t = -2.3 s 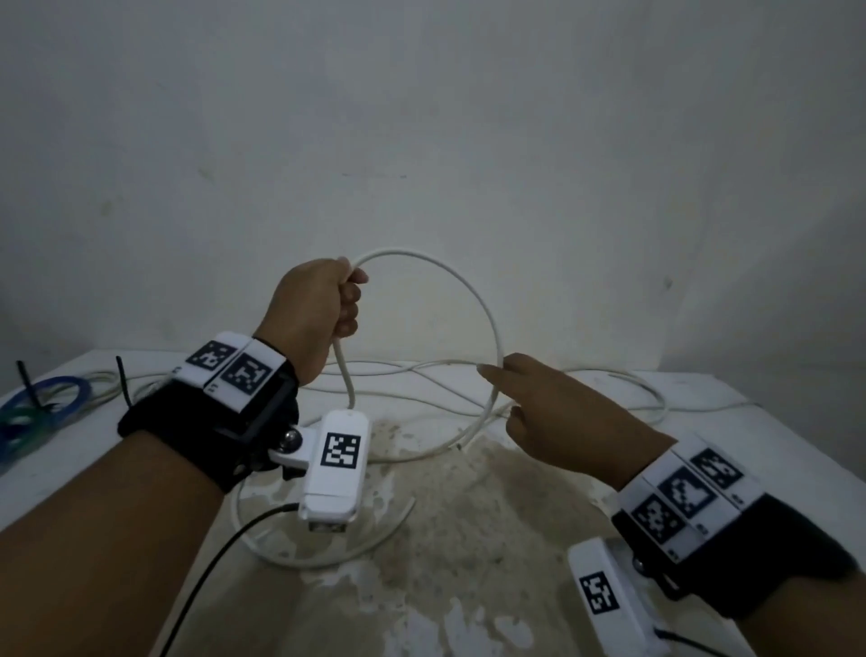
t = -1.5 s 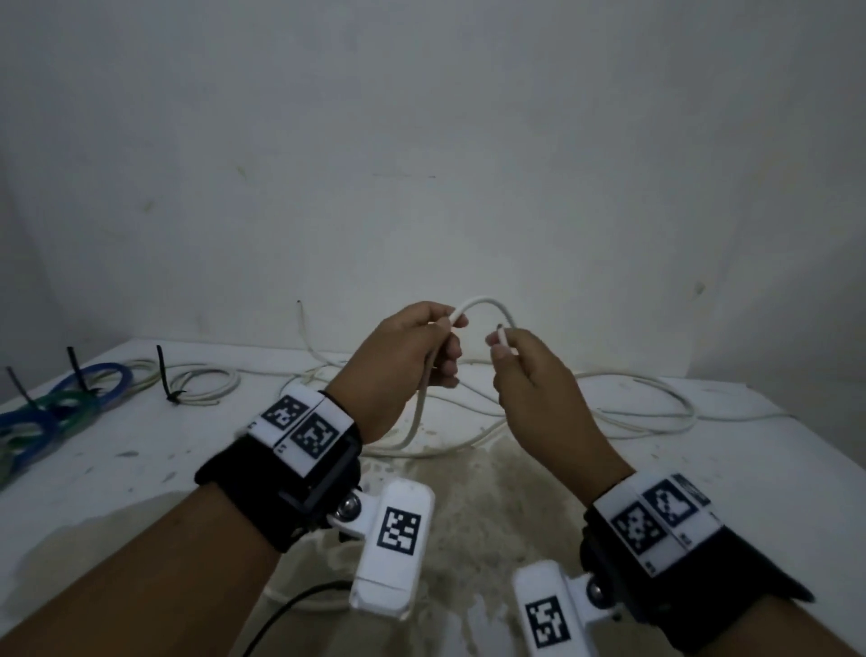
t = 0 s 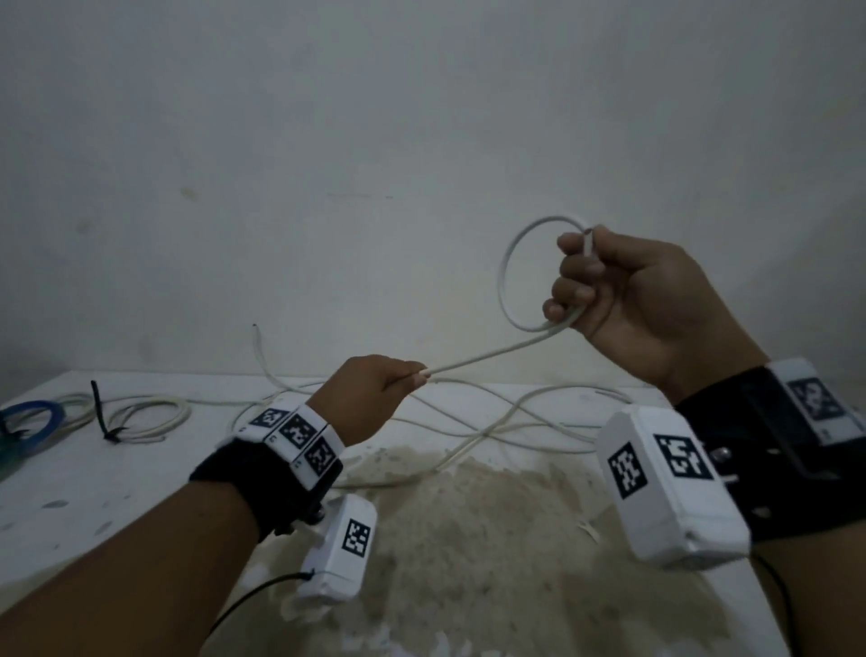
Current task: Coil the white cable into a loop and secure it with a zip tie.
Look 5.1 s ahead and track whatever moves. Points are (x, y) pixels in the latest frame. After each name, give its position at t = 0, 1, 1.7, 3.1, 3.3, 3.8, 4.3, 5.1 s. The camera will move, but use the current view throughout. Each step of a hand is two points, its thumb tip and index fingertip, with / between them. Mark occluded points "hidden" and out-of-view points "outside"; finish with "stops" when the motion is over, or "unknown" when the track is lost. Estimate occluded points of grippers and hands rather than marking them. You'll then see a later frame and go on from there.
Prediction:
short white cable: (521, 332) (469, 380) (493, 354) (455, 415) (444, 432) (442, 457) (383, 328) (350, 375)
left hand: (431, 367)/(421, 382) (396, 316)/(418, 327) (507, 394)/(512, 364) (446, 336)/(451, 373) (463, 353)/(470, 366) (425, 385)/(435, 416) (322, 263)/(323, 285) (315, 302)/(320, 318)
right hand: (585, 231)/(563, 243) (516, 361)/(500, 396) (514, 342)/(472, 366) (467, 327)/(453, 346) (460, 316)/(445, 338) (444, 378)/(417, 398) (472, 392)/(468, 352) (404, 439)/(408, 457)

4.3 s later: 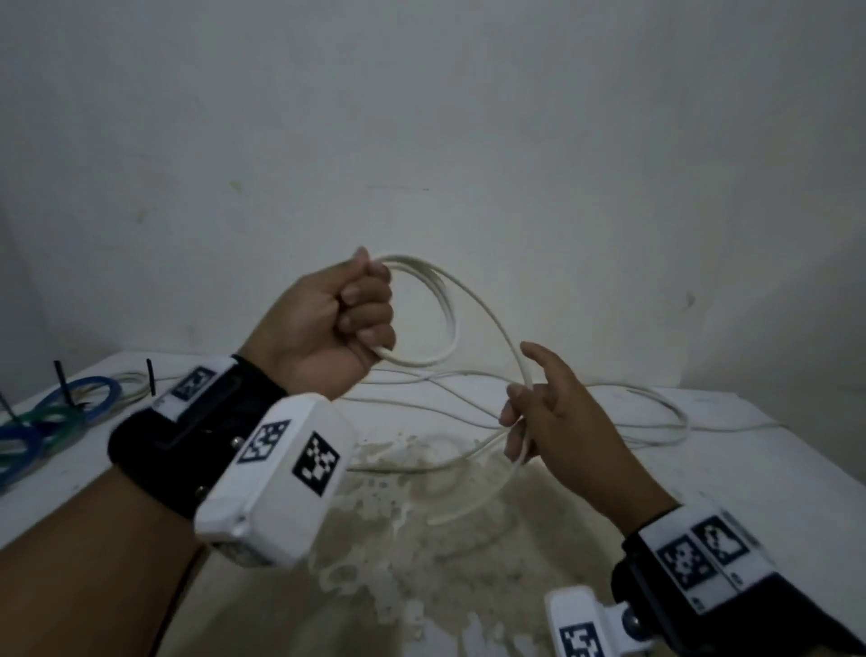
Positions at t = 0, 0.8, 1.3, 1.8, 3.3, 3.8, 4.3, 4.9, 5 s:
short white cable: (426, 314) (395, 358) (430, 396) (462, 436) (603, 569) (594, 570) (575, 557) (540, 509) (537, 505)
black zip tie: hidden hidden hidden hidden outside outside outside (600, 486) (574, 488)
left hand: (371, 250)/(373, 270) (362, 287)/(368, 302) (434, 339)/(448, 372) (464, 399)/(471, 420) (596, 448)/(602, 500) (567, 493)/(582, 500) (542, 479)/(556, 494) (495, 452)/(509, 463) (495, 453)/(510, 472)
right hand: (511, 381)/(508, 341) (447, 421)/(448, 440) (446, 382)/(452, 409) (473, 361)/(488, 352) (614, 473)/(611, 486) (772, 548)/(775, 561) outside (635, 475)/(628, 507) (618, 484)/(621, 530)

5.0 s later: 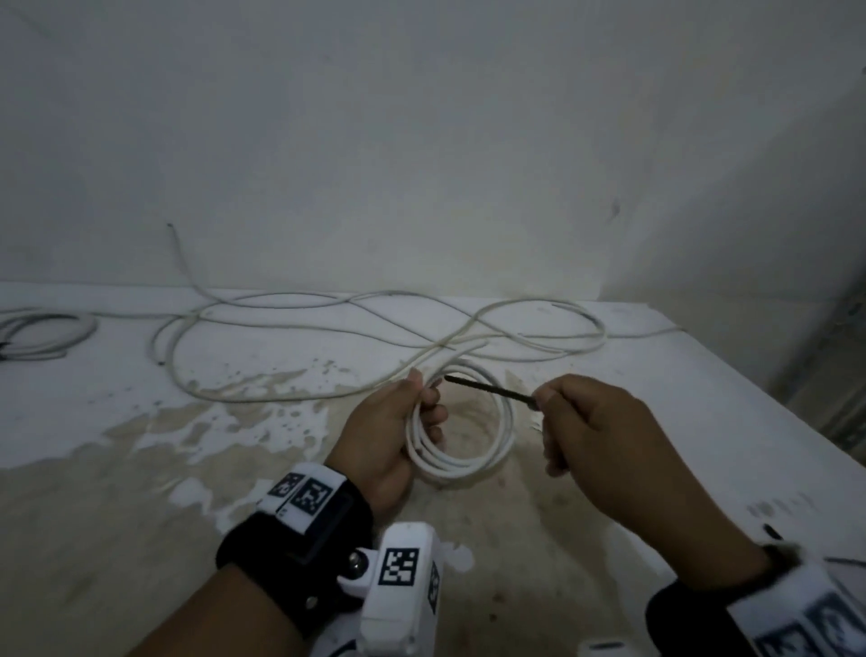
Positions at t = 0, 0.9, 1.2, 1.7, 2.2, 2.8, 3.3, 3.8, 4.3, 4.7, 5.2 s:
short white cable: (460, 417) (424, 436) (424, 448) (425, 433) (444, 436) (447, 442) (457, 439) (454, 428) (450, 409) (441, 407) (455, 440)
black zip tie: (492, 390) (433, 377) (400, 367) (416, 378) (443, 366) (446, 381) (452, 372) (445, 371) (461, 356) (458, 357) (452, 346)
left hand: (416, 369)/(432, 387) (424, 369)/(416, 392) (415, 367)/(424, 374) (415, 363)/(434, 357) (439, 366)/(459, 351) (450, 370)/(470, 358) (461, 382)/(478, 386) (452, 376)/(455, 418) (462, 385)/(479, 398) (459, 386)/(468, 395) (465, 369)/(468, 363)
right hand: (541, 387)/(542, 432) (456, 382)/(433, 393) (421, 373)/(410, 391) (444, 352)/(436, 326) (461, 353)/(449, 331) (454, 359)/(446, 349) (451, 364)/(449, 372) (453, 359)/(454, 375) (454, 372)/(462, 391) (446, 381)/(450, 392) (458, 355)/(447, 355)

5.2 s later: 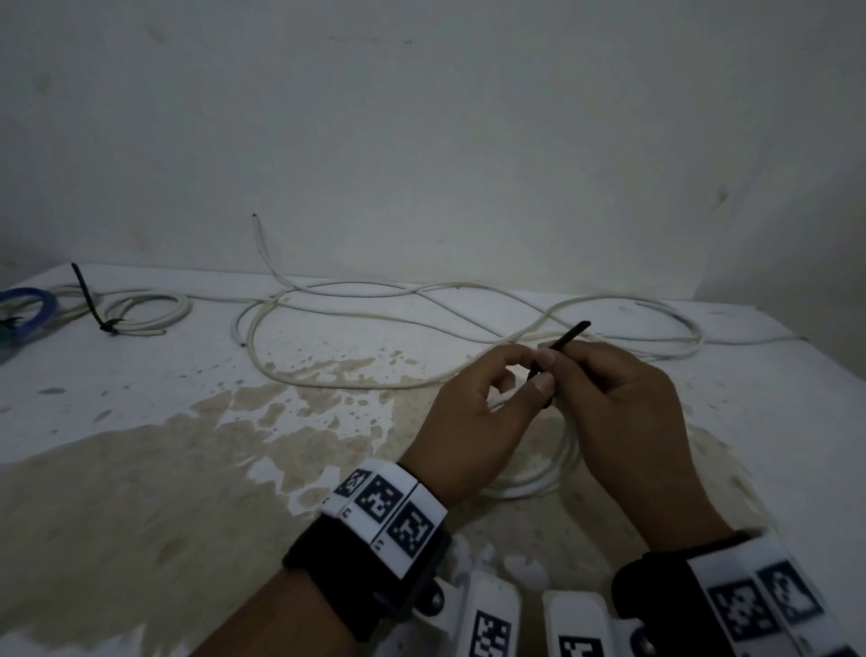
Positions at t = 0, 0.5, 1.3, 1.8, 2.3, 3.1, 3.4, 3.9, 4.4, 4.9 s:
short white cable: (534, 447) (532, 449) (523, 467) (522, 472) (516, 477) (512, 481) (508, 433) (500, 435) (366, 406) outside
black zip tie: (560, 344) (560, 350) (560, 357) (548, 368) (540, 367) (530, 377) (473, 332) (433, 371) (318, 362) (2, 321)
left hand: (549, 370)/(551, 363) (548, 386)/(547, 379) (525, 389)/(524, 401) (512, 392)/(516, 401) (532, 383)/(540, 385) (514, 390)/(527, 395) (474, 355)/(487, 353) (452, 389)/(463, 392) (355, 375)/(365, 385) (74, 337)/(81, 331)
right hand: (541, 353)/(530, 353) (560, 347)/(545, 353) (527, 379)/(530, 377) (523, 398)/(526, 383) (529, 377)/(516, 375) (526, 385)/(513, 396) (533, 368)/(536, 347) (534, 373)/(522, 403) (433, 335)/(425, 363) (305, 308)/(289, 335)

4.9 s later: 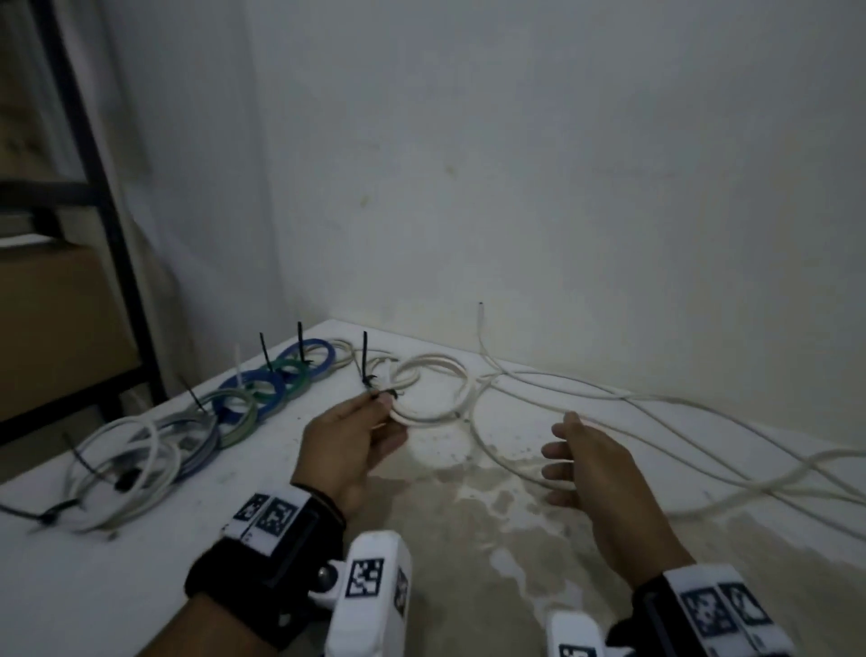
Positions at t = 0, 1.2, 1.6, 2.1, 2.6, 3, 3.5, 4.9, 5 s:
short white cable: (430, 389) (388, 375) (384, 375) (404, 382) stops
black zip tie: (377, 389) (344, 373) (341, 373) (347, 379) (355, 386) stops
long off-white cable: (690, 512) (690, 512) (690, 512) (690, 512) (717, 511) (619, 421) (691, 330) (633, 419) (642, 400)
left hand: (391, 401)/(397, 397) (353, 387)/(352, 397) (353, 390)/(350, 408) (402, 360)/(386, 360) (496, 443)/(501, 443) (557, 431)/(550, 448) (523, 273)/(560, 285) (570, 349)/(591, 373) (587, 368)/(607, 397)
right hand: (565, 413)/(543, 434) (564, 447)/(538, 474) (566, 445)/(538, 473) (558, 454)/(544, 470) (593, 503)/(586, 505) (672, 423)/(667, 437) outside (797, 388)/(771, 400) (825, 344)/(787, 352)

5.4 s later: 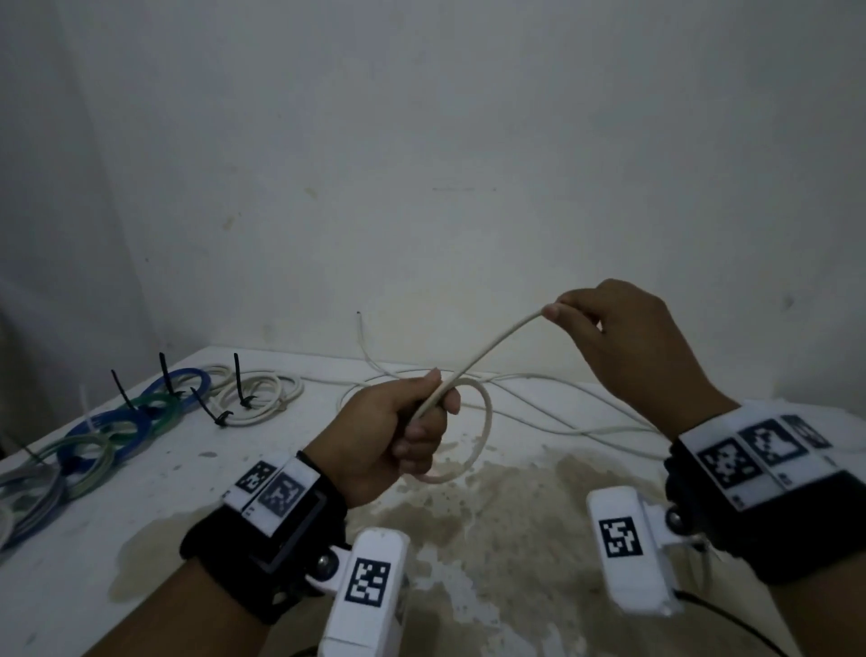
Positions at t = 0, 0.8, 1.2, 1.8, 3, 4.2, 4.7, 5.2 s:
long off-white cable: (460, 386) (380, 303) (392, 362) (451, 365) (459, 434) (482, 403) (511, 369) (551, 313)
left hand: (438, 372)/(453, 410) (307, 240)/(327, 270) (364, 283)/(374, 315) (460, 363)/(457, 392) (451, 364)/(468, 391) (438, 300)/(454, 356) (467, 306)/(488, 349) (474, 376)/(505, 387)
right hand: (551, 303)/(549, 317) (530, 426)/(510, 399) (506, 452)/(494, 454) (485, 413)/(460, 405) (466, 366)/(456, 392) (497, 331)/(484, 376) (539, 308)/(517, 336) (633, 271)/(594, 281)

